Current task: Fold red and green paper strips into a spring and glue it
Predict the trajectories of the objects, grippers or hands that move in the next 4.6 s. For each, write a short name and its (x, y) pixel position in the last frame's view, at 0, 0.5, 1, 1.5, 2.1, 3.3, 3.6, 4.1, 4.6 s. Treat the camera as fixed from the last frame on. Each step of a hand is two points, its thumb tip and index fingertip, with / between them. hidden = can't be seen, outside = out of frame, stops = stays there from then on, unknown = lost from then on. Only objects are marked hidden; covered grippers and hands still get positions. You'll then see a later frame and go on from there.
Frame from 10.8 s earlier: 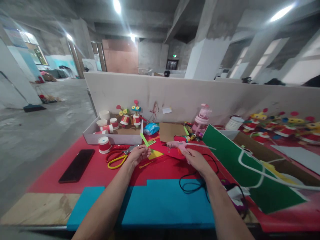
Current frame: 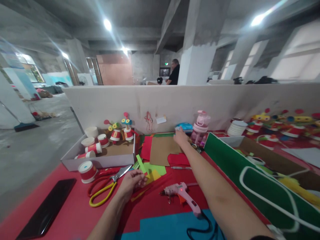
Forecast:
left hand: (145, 175)/(143, 175) (144, 175)/(141, 173) (145, 176)/(143, 175) (143, 173)/(142, 174) (143, 174)/(141, 173) (143, 176)/(145, 174) (141, 174)/(147, 172) (141, 170)/(144, 167) (143, 173)/(143, 172)
right hand: (176, 135)/(176, 132) (152, 163)/(148, 159) (145, 173)/(144, 170) (145, 177)/(143, 170) (142, 174)/(143, 171) (145, 173)/(146, 172) (147, 172)/(146, 171) (146, 172)/(148, 170) (145, 173)/(145, 170)

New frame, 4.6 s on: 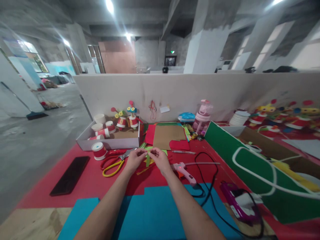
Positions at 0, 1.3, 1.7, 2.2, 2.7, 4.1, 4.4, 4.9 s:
red and green folded paper spring: (148, 155) (154, 148) (157, 145) (163, 142) (160, 143) (158, 145) stops
yellow and red handled scissors: (118, 161) (119, 159) (121, 159) (142, 155) (145, 158) (141, 156) (142, 158) (142, 159)
left hand: (147, 153)/(147, 153) (116, 160)/(115, 161) (113, 163)/(116, 153) (139, 161)/(144, 152) (141, 164)/(146, 153) (138, 163)/(142, 154) stops
right hand: (149, 153)/(149, 151) (155, 149)/(158, 148) (158, 147)/(161, 147) (163, 144)/(165, 145) (161, 145)/(163, 144) (160, 145)/(162, 144) stops

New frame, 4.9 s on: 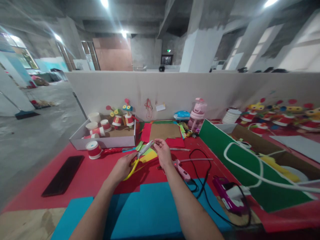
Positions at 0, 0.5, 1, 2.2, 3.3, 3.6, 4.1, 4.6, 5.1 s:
pink hot glue gun: (181, 169) (181, 169) (181, 169) (181, 169) (181, 169) (181, 169) (181, 169) (174, 165) (177, 152)
red and green folded paper spring: (153, 143) (153, 143) (153, 143) (150, 146) (141, 148) (141, 147) (137, 144) stops
yellow and red handled scissors: (138, 157) (138, 157) (137, 157) (115, 158) (103, 163) stops
left hand: (134, 162)/(139, 153) (133, 163)/(140, 155) (132, 163)/(140, 154) (112, 160)/(115, 155) (137, 150)/(139, 146) (134, 148)/(135, 144) stops
right hand: (154, 144)/(156, 140) (153, 145)/(155, 141) (153, 145)/(155, 141) (152, 145)/(152, 142) (146, 149)/(146, 146) (147, 149)/(146, 145) (168, 143)/(166, 141) (182, 171)/(183, 169) (183, 159)/(185, 157)

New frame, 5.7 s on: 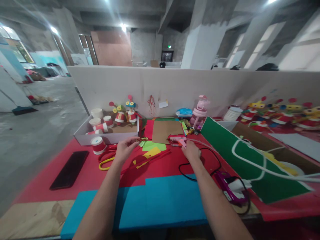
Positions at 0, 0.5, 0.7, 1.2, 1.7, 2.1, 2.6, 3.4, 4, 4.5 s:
pink hot glue gun: (179, 141) (177, 139) (177, 140) (177, 140) (178, 141) (176, 136) (184, 141) (181, 149) (185, 151) (185, 151)
red and green folded paper spring: (142, 139) (142, 139) (142, 139) (140, 138) (139, 138) (139, 138) (140, 138) (140, 138) (147, 143) (149, 147)
left hand: (139, 142)/(139, 138) (138, 142)/(139, 138) (138, 142)/(138, 138) (137, 141)/(137, 137) (137, 140)/(137, 136) (137, 141)/(137, 136) (137, 141)/(137, 137) (137, 141)/(137, 136) (143, 146)/(144, 143) (145, 148)/(146, 145)
right hand: (183, 146)/(187, 143) (176, 144)/(173, 144) (176, 144)/(172, 143) (147, 149)/(146, 147) (179, 145)/(183, 143) (177, 142)/(181, 139) (186, 147)/(190, 145) (179, 150)/(185, 148) (153, 145)/(152, 142) (149, 148)/(148, 145)

